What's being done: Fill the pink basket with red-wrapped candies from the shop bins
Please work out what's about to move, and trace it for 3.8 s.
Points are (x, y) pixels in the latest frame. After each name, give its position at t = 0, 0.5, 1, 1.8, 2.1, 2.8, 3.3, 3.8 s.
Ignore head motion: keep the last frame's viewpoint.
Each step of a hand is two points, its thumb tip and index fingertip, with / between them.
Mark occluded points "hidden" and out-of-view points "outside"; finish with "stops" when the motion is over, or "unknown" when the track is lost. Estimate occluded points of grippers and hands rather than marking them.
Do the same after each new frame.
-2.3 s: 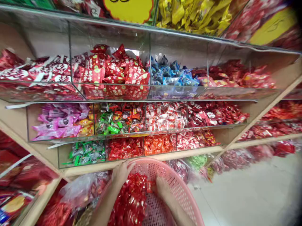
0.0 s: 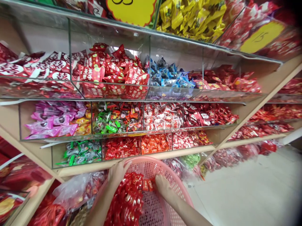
pink plastic basket: (143, 198) (143, 198) (143, 196) (145, 191) (145, 192) (143, 194) stops
orange-red wrapped candy: hidden hidden hidden hidden hidden (148, 143) (150, 153) (148, 178)

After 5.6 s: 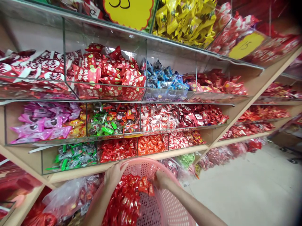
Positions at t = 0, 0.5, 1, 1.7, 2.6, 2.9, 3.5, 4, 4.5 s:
orange-red wrapped candy: hidden hidden (153, 140) (153, 179) (150, 181) (151, 179) (150, 182) (150, 182) hidden
orange-red wrapped candy: hidden hidden hidden hidden hidden hidden hidden (164, 138) (146, 181)

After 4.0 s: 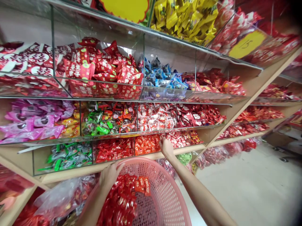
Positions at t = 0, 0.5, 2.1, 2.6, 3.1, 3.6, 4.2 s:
pink plastic basket: (139, 198) (136, 199) (136, 195) (138, 191) (139, 198) (137, 201) (137, 203)
orange-red wrapped candy: (161, 137) (142, 181) hidden hidden hidden hidden hidden
right hand: (161, 141)/(161, 142) (143, 181)/(145, 184) unknown

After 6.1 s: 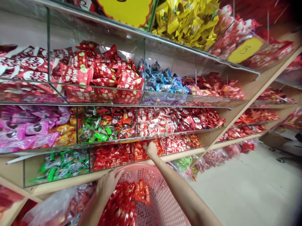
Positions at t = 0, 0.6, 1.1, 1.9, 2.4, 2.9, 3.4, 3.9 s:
pink plastic basket: (137, 201) (136, 210) (136, 211) (135, 206) (135, 210) (136, 204) (138, 198) (137, 201)
orange-red wrapped candy: (145, 145) (154, 196) (153, 195) (151, 193) (150, 198) (152, 198) stops
right hand: (146, 146)/(148, 145) (158, 197)/(157, 197) unknown

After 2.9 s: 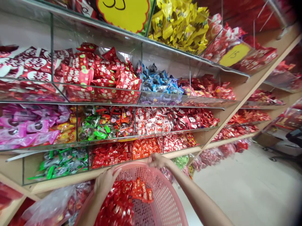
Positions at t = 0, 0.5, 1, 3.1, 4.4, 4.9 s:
pink plastic basket: (134, 200) (135, 194) (135, 198) (134, 207) (133, 199) (134, 199)

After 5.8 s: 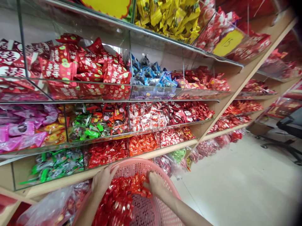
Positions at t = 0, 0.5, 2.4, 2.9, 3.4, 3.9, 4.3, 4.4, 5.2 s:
pink plastic basket: (131, 198) (131, 198) (133, 197) (133, 202) (132, 205) (133, 202) (132, 196) (132, 195) (133, 203)
orange-red wrapped candy: hidden hidden (140, 151) (140, 157) (131, 179) stops
orange-red wrapped candy: hidden hidden hidden hidden hidden hidden hidden (131, 143) (140, 167)
right hand: (148, 183)/(148, 179) (145, 182)/(144, 176) (136, 147)/(138, 150) (142, 160)/(144, 162) (133, 181)/(135, 183) (133, 173)/(138, 179) (136, 146)/(133, 145) (134, 144)/(130, 144) (143, 162)/(144, 163)

